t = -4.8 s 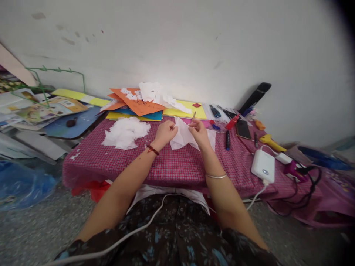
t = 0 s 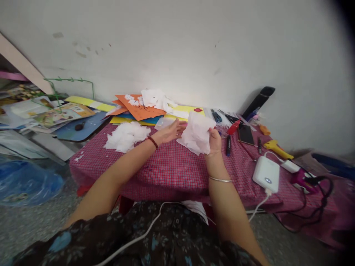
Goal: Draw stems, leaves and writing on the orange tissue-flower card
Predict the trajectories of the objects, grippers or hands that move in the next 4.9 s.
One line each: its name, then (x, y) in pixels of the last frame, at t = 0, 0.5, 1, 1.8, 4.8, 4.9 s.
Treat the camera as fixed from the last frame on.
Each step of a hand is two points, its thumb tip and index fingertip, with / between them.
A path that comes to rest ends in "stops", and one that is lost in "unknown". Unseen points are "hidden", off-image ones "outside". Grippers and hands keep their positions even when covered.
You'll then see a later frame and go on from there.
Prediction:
white tissue sheet: (199, 132) (176, 144) (174, 179) (180, 168) (184, 176) (183, 177)
left hand: (181, 117)/(188, 124) (170, 147)/(170, 144) (161, 169)/(157, 153) (157, 182)/(165, 159) (177, 183)/(173, 178) (176, 183)/(173, 177)
right hand: (207, 128)/(203, 123) (183, 137)/(183, 133) (194, 179)/(195, 162) (197, 182)/(192, 175) unknown

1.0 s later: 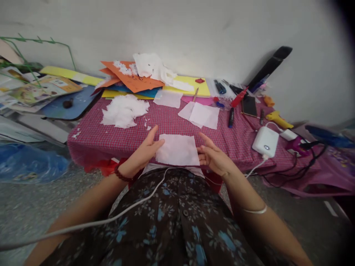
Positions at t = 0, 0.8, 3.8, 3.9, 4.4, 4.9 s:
white tissue sheet: (177, 150) (184, 139) (188, 147) (187, 147) (189, 147) (190, 153)
left hand: (165, 141)/(159, 127) (162, 153)/(168, 131) (180, 153)/(176, 150) (180, 153)/(177, 149) (175, 151)/(179, 141) (184, 152)/(184, 152)
right hand: (198, 148)/(198, 134) (201, 151)/(195, 145) unknown

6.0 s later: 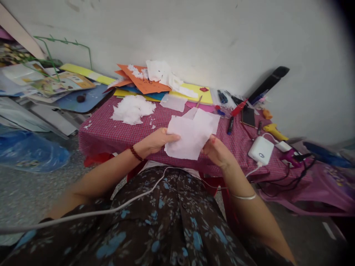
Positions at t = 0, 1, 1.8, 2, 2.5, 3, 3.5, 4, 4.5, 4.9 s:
white tissue sheet: (189, 136) (193, 154) (194, 155) (195, 153) (194, 151) (192, 152) (192, 159) (193, 148) (191, 150) (191, 152)
left hand: (183, 140)/(182, 139) (174, 141)/(173, 139) (173, 134)/(173, 141) (179, 145)/(181, 131) (178, 154)/(183, 141) (175, 156)/(181, 144) (181, 134)/(188, 152) (198, 148)/(195, 150) (195, 146)/(187, 147) (196, 147)/(193, 144)
right hand: (210, 138)/(198, 136) (210, 150)/(208, 149) (212, 153)/(212, 155) (212, 151)/(211, 152) (213, 147)/(211, 148) (219, 140)/(211, 147) (204, 152)/(205, 145) (210, 129)/(199, 119) (193, 139)/(190, 131) (197, 138)/(189, 136)

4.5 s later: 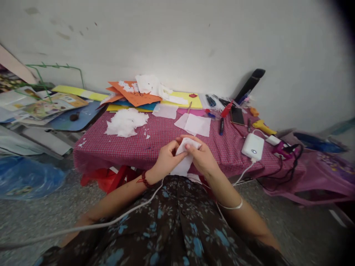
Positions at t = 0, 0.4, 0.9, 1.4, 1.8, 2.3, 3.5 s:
white tissue sheet: (185, 156) (184, 158) (182, 157) (181, 157) (188, 160) (193, 155) (180, 142)
left hand: (188, 151)/(181, 153) (189, 153)/(186, 150) (186, 148)/(183, 147) (183, 147)/(173, 150) (190, 162)/(190, 159) (191, 170)/(190, 167) (179, 145)/(178, 140)
right hand: (185, 145)/(182, 138) (188, 143)/(181, 142) (201, 137)/(183, 138) (184, 145)/(187, 150) (189, 142)/(192, 146) (200, 136)/(201, 144) (187, 154)/(187, 154)

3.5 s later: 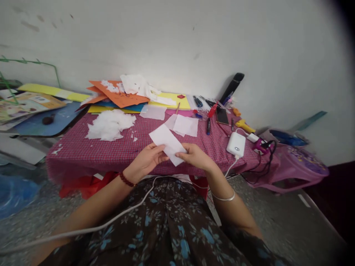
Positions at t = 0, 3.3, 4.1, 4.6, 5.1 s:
white tissue sheet: (168, 144) (148, 124) (144, 136) (151, 139) (150, 135)
black-handled scissors: (210, 103) (213, 126) (175, 162) (177, 162) (179, 162)
left hand: (167, 147)/(167, 142) (151, 125)/(148, 114) (153, 139)/(151, 132) (157, 142)/(156, 136) (152, 135)/(150, 131)
right hand: (175, 156)/(176, 156) (215, 136)/(204, 119) (177, 173)/(168, 155) (179, 171)/(171, 157) (179, 170)/(175, 159)

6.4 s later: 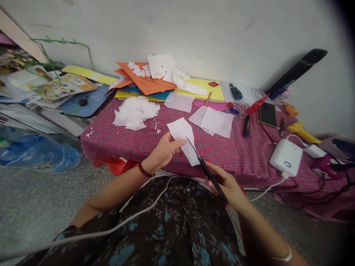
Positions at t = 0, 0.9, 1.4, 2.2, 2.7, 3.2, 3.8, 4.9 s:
white tissue sheet: (184, 139) (190, 151) (188, 149) (187, 145) (185, 140) (167, 137) (171, 146) (173, 137)
black-handled scissors: (205, 168) (207, 171) (205, 169) (201, 155) (203, 149) (215, 160) (209, 167) (208, 168)
left hand: (187, 140)/(184, 132) (193, 150)/(193, 142) (186, 141)/(184, 140) (185, 134)/(182, 134) (187, 138)/(186, 135) (168, 135)/(166, 137) (171, 148)/(170, 148) (182, 158)/(186, 156)
right hand: (205, 181)/(200, 163) (209, 185)/(199, 166) (205, 180)/(199, 165) (206, 165)/(197, 165) (206, 159)/(197, 153) (231, 175)/(209, 164) (225, 182)/(205, 173) (220, 176)/(200, 172)

